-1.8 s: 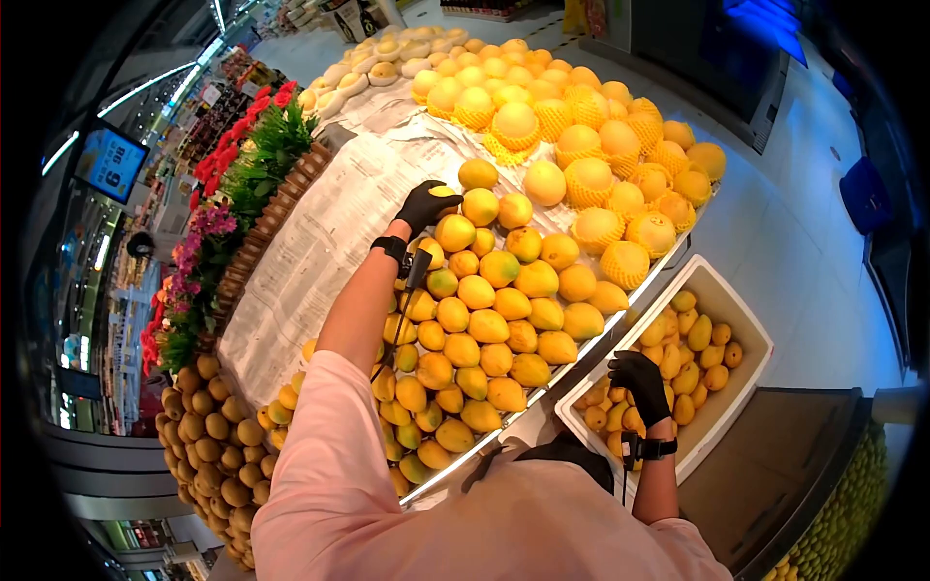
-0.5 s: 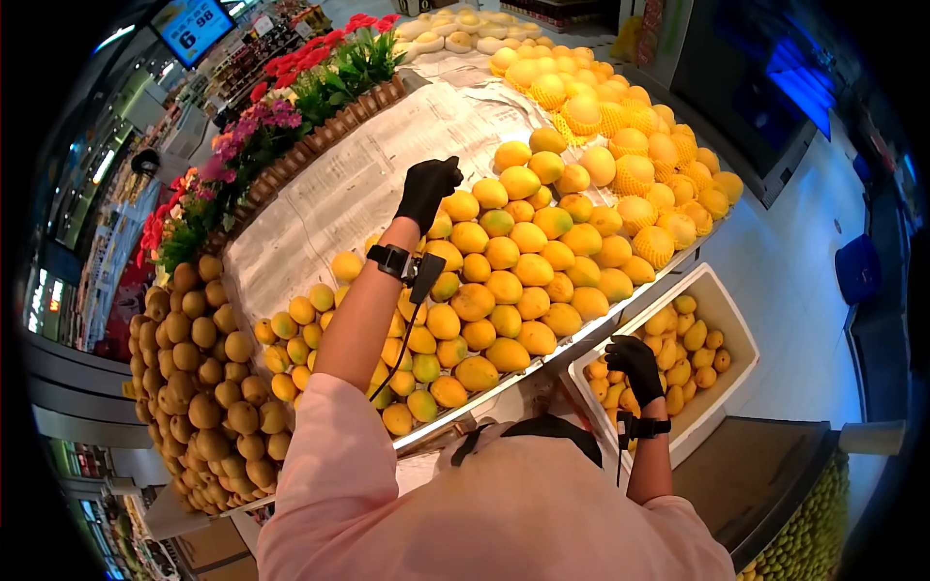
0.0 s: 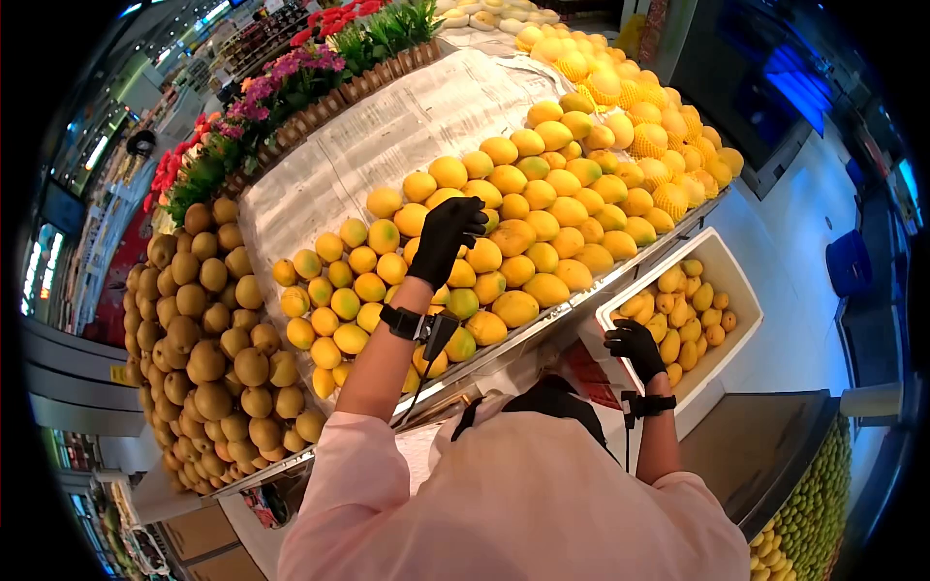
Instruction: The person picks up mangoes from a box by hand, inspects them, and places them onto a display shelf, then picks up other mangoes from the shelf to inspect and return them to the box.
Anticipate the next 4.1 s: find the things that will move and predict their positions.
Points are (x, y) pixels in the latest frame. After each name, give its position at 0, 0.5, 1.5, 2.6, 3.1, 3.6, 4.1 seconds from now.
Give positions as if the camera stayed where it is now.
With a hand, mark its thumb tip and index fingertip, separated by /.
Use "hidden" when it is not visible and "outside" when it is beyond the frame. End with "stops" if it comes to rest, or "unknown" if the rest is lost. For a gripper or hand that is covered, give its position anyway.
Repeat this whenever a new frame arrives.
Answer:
yellow mango with a green patch: hidden hidden hidden hidden hidden (693, 278) (693, 296)
left hand: (470, 202)/(480, 209) (450, 281)/(441, 291) (576, 297)/(571, 311) (539, 351)/(540, 349) (535, 366)/(539, 359) (553, 340)/(557, 338) (566, 322)/(569, 318)
right hand: (617, 332)/(613, 324) (613, 353)/(614, 347) (671, 368)/(671, 365) (665, 282)/(676, 281) (657, 275)/(676, 270) (680, 292)/(685, 278) (683, 319)/(692, 290)

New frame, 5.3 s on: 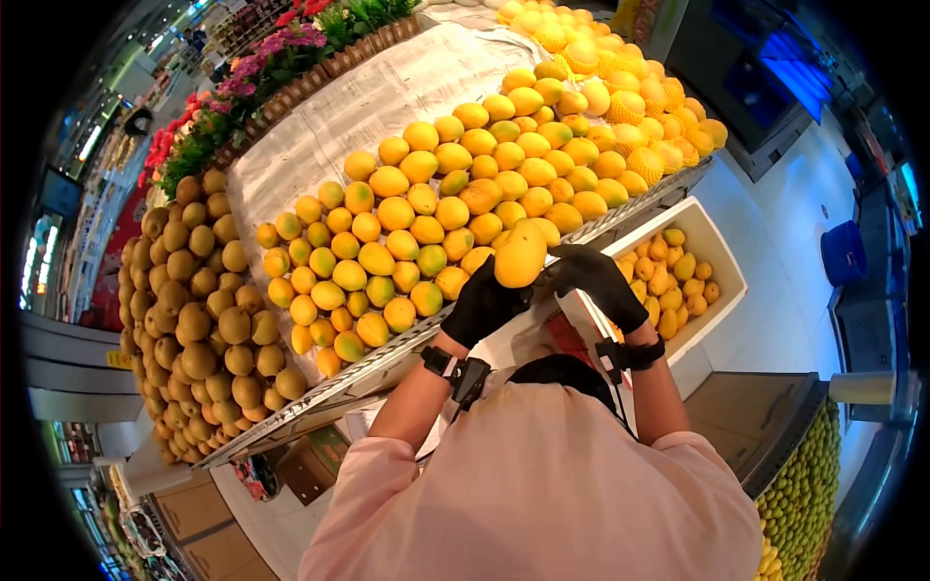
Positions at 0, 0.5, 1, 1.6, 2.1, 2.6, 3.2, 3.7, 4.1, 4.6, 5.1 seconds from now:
yellow mango with a green patch: (520, 256) (525, 263) (528, 275) (501, 292) (477, 299) (460, 229) (454, 93) (489, 80) (488, 85) (498, 88) (496, 88)
left hand: (519, 276)/(528, 262) (520, 282)/(513, 255) (536, 304)/(513, 258) (507, 319)/(488, 276) (478, 316)/(473, 295) (471, 243)/(460, 226) (476, 97)/(455, 88) (502, 89)/(494, 76) (500, 93)/(493, 83) (508, 73)/(491, 76) (461, 64)/(456, 65)
right hand: (566, 270)/(554, 254) (549, 272)/(542, 251) (531, 294)/(530, 254) (497, 316)/(499, 272) (505, 309)/(500, 285) (571, 282)/(564, 274) (618, 229)/(611, 227) (641, 224)/(633, 220) (646, 223)/(639, 220) (641, 225)/(634, 222) (627, 236)/(620, 232)

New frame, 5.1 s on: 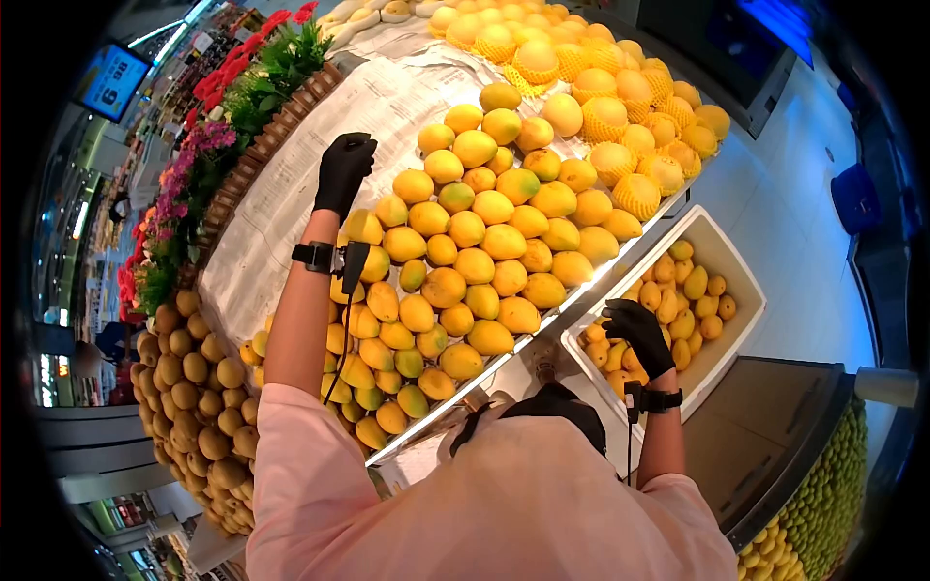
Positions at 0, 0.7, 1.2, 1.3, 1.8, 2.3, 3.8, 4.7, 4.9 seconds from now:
yellow mango: hidden hidden hidden hidden hidden hidden (640, 317) (649, 355) (634, 363)
left hand: (373, 142)/(371, 140) (315, 393)/(339, 396) (385, 443)/(384, 448) (388, 441)/(388, 445) (420, 434)/(432, 442) (474, 438)/(485, 440) (491, 456)/(501, 456) (572, 392)/(572, 392) (584, 392)/(580, 384)
right hand: (617, 316)/(610, 306) (578, 403)/(575, 389) (583, 424)/(580, 415) (590, 425)/(588, 417) (648, 407)/(644, 408) (663, 371)/(660, 371) (626, 321)/(642, 312) (643, 382)/(642, 348) (627, 390)/(624, 349)

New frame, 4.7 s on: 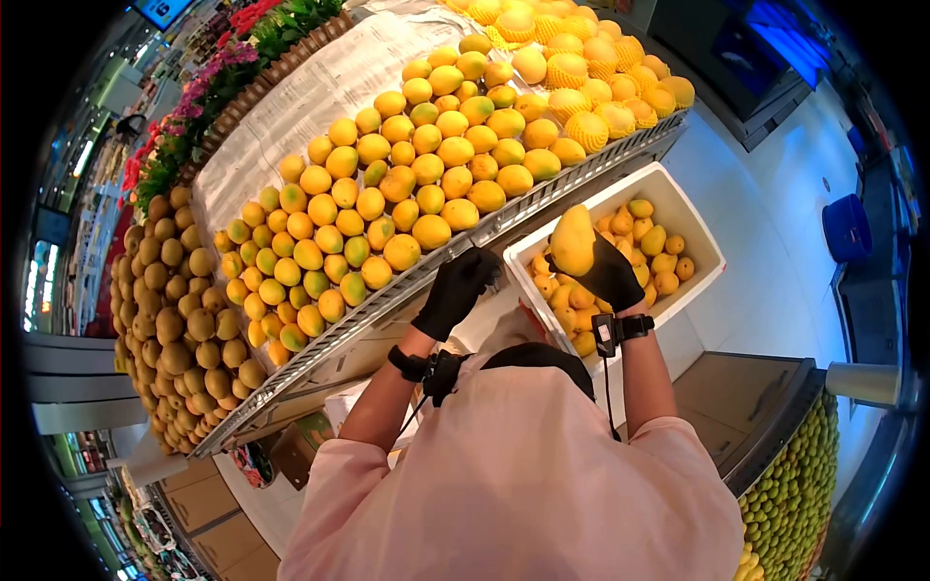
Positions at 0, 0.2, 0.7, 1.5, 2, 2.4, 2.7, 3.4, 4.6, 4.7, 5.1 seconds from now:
yellow mango: (573, 240) (556, 244) (498, 249) (483, 259) (497, 266) (512, 263) (517, 242) (353, 77) (390, 81) stops
left hand: (491, 262)/(494, 267) (503, 264)/(501, 259) (497, 268)/(499, 237) (499, 286)/(480, 242) (511, 292)/(489, 245) (530, 288)/(507, 243) (529, 264)/(515, 220) (362, 93)/(354, 68) (373, 89)/(386, 65) (367, 85)/(380, 62) (371, 85)/(377, 65)
right hand: (566, 266)/(567, 234) (548, 268)/(548, 231) (527, 259)/(518, 229) (521, 273)/(513, 244) (511, 294)/(504, 240) (518, 287)/(515, 240) (530, 265)/(530, 225) (554, 244)/(557, 225) (575, 269)/(574, 264) (578, 272)/(576, 268) (587, 298)/(583, 295)

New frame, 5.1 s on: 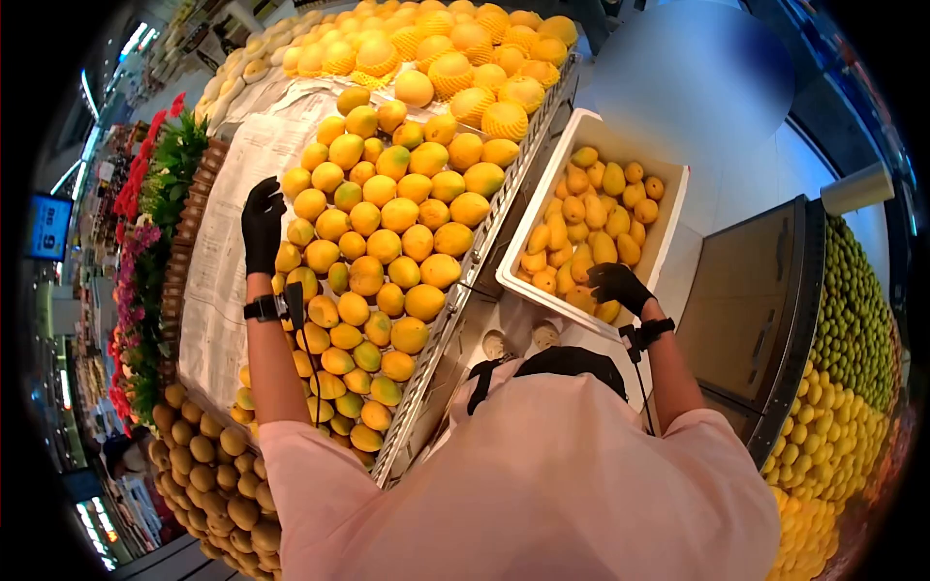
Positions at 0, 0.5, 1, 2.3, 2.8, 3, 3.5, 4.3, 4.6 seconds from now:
orange-yellow mango: hidden hidden hidden (574, 268) (590, 221) (590, 232) (551, 260) (503, 273) (488, 273)
left hand: (282, 201)/(275, 179) (412, 294)/(418, 285) (464, 346)/(464, 337) (472, 375)/(475, 368) (515, 323)/(516, 315) (539, 306)/(532, 286) (562, 277)/(541, 259) (539, 301)/(531, 279) (516, 288)/(482, 266)
right hand: (594, 276)/(588, 274) (606, 266)/(602, 269) (607, 262)/(604, 262) (570, 250)/(568, 259) (594, 253)/(587, 223) (597, 257)/(583, 224) (564, 288)/(552, 242) (608, 263)/(590, 249) (610, 265)/(593, 257)

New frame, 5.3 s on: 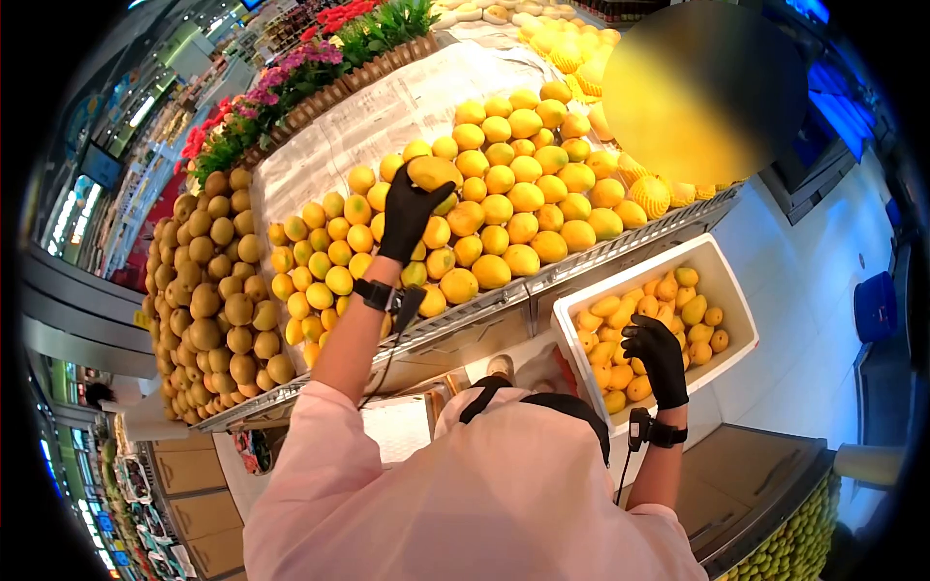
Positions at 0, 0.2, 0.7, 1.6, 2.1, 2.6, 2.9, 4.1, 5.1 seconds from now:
orange-yellow mango: (434, 174) (409, 132) (433, 116) (444, 124) stops
left hand: (451, 187)/(429, 165) (426, 141)/(408, 125) (442, 130)/(429, 114) (438, 136)/(445, 117) (439, 127)/(439, 108) (427, 108)/(435, 115) (450, 214)/(460, 226) (458, 345)/(462, 336) (371, 321)/(386, 332)
right hand: (641, 334)/(634, 321) (635, 324)/(629, 314) (627, 312)/(624, 305) (626, 318)/(622, 310) (655, 349)/(651, 340) (655, 367)/(651, 366) (634, 380)/(639, 375) (635, 358)/(642, 354) (627, 339)/(650, 344)

